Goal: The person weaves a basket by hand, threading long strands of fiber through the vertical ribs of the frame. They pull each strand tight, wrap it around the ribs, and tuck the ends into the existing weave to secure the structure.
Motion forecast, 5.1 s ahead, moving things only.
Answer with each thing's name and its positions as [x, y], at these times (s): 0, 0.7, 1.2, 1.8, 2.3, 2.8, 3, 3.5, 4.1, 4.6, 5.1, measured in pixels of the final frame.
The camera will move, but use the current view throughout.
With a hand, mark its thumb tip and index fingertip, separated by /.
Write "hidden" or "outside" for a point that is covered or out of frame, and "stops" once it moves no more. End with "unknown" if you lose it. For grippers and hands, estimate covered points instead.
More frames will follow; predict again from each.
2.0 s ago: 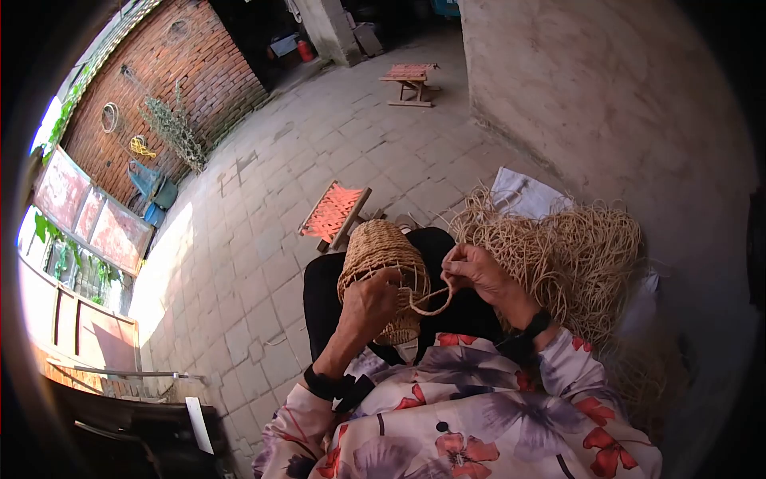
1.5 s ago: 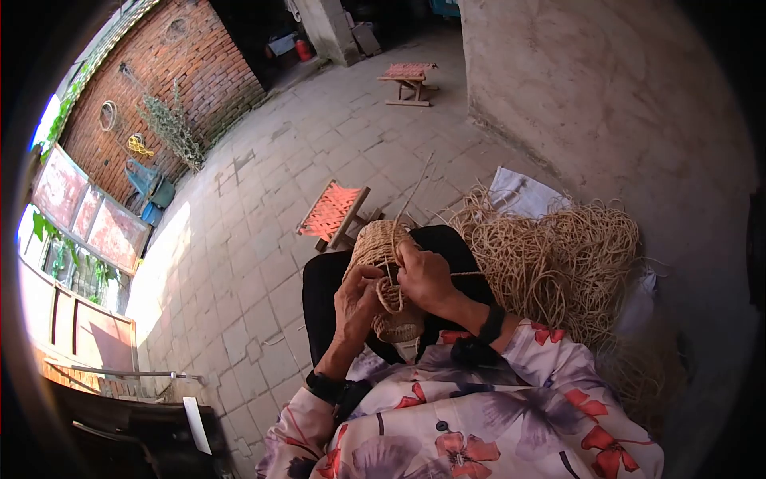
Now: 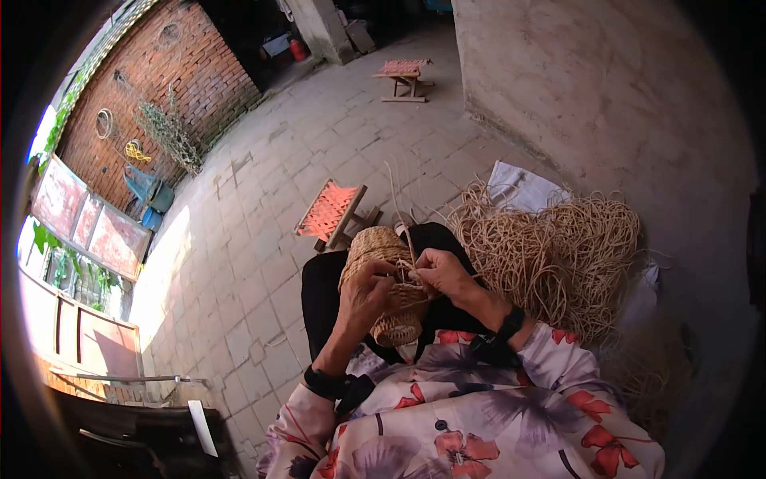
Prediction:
woven wicker basket: [384, 281] [383, 282] [383, 282] [381, 282] [381, 265] [380, 268] [377, 268] [380, 271] [378, 269] [384, 274] [382, 276]
long tan fiber strand: [409, 245] [401, 274] [451, 285] [450, 282] [416, 287] [384, 315] [391, 320] [449, 285] [430, 255] [394, 270] [434, 287]
left hand: [388, 282]/[392, 273] [359, 289]/[361, 285] [382, 284]/[383, 277] [401, 289]/[402, 281] [366, 290]/[365, 284] [355, 288]/[357, 285] [359, 292]/[359, 286] [355, 289]/[354, 287] [394, 285]/[399, 277] [365, 282]/[364, 278] [367, 287]/[371, 281]
right hand: [412, 274]/[418, 272] [420, 278]/[425, 267] [498, 279]/[498, 278] [511, 255]/[506, 262] [444, 242]/[445, 244] [390, 278]/[389, 268] [394, 274]/[397, 263] [489, 271]/[492, 272] [424, 266]/[426, 264] [402, 265]/[406, 256] [454, 265]/[457, 251]

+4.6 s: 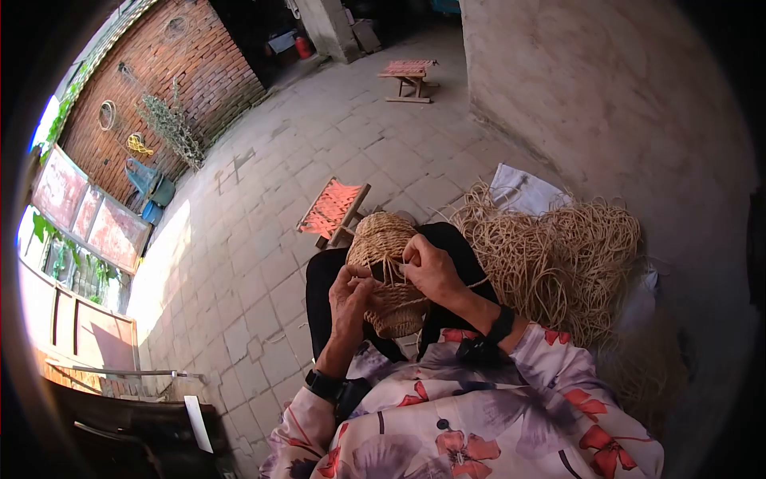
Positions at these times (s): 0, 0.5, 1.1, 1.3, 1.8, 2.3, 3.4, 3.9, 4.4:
long tan fiber strand: [399, 268] [438, 286] [478, 306] [463, 228] [397, 276] [393, 277] [395, 250] [411, 268] [428, 256]
left hand: [370, 279]/[369, 275] [372, 284]/[375, 278] [362, 276]/[364, 274] [363, 291]/[366, 289] [383, 288]/[379, 275] [390, 284]/[387, 276] [384, 298]/[383, 287] [386, 289]/[390, 275] [400, 286]/[403, 271]
right hand: [406, 263]/[411, 254] [459, 264]/[462, 250] [516, 279]/[516, 277] [560, 212]/[558, 204] [413, 274]/[410, 270] [401, 275]/[403, 270] [394, 273]/[397, 270] [428, 270]/[430, 260] [440, 259]/[439, 260]

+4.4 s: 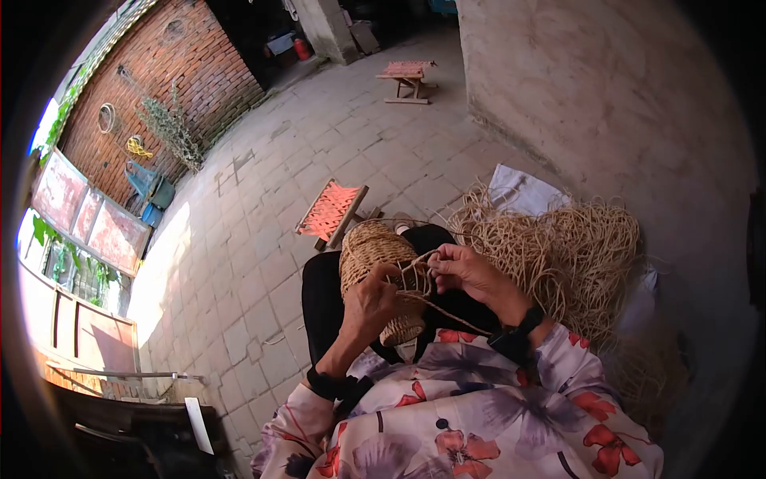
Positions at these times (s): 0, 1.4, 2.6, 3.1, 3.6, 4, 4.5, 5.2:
woven wicker basket: [383, 280] [384, 284] [385, 285] [383, 285] [387, 283] [386, 283] [378, 262] [370, 256]
long tan fiber strand: [421, 260] [456, 280] [428, 275] [456, 267] [460, 299] [427, 252] [398, 241] [396, 242]
left hand: [393, 290]/[396, 274] [375, 296]/[376, 291] [385, 291]/[376, 291] [353, 276]/[350, 272] [399, 276]/[403, 265] [404, 282]/[404, 274] [375, 277]/[373, 278] [374, 285]/[373, 287]
right hand: [434, 262]/[433, 263] [522, 263]/[516, 257] [449, 263]/[454, 255] [564, 259]/[568, 257] [493, 253]/[492, 256] [421, 282]/[426, 285] [395, 272]/[409, 269] [396, 278]/[410, 278]

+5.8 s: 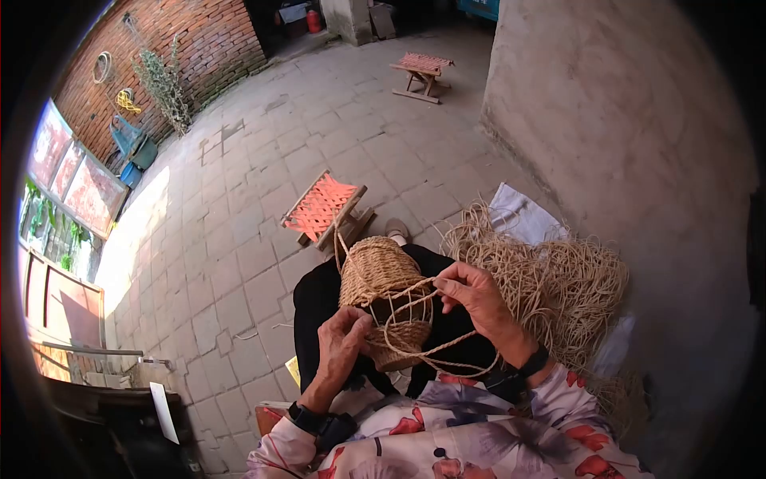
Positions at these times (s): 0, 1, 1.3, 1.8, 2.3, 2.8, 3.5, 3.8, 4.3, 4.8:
woven wicker basket: [385, 299] [393, 303] [392, 305] [392, 311] [396, 318] [403, 330] [395, 324] [395, 323] [394, 327] [407, 313]
long tan fiber strand: [413, 291] [452, 298] [463, 317] [454, 319] [439, 322] [431, 325] [441, 282] [436, 282] [449, 313] [451, 307]
left hand: [368, 318]/[369, 321] [369, 321]/[374, 330] [365, 320]/[372, 331] [366, 322]/[373, 333] [412, 325]/[418, 315] [393, 334]/[391, 331] [407, 327]/[409, 322] [408, 325]/[407, 316] [400, 319]/[402, 309] [375, 326]/[375, 322]
right hand: [440, 282]/[439, 285] [506, 282]/[505, 281] [568, 297]/[569, 293] [482, 313]/[481, 315] [460, 322]/[450, 327] [458, 315]/[452, 318] [402, 317]/[414, 311] [420, 321]/[425, 306] [471, 305]/[473, 304] [487, 301]/[479, 301]

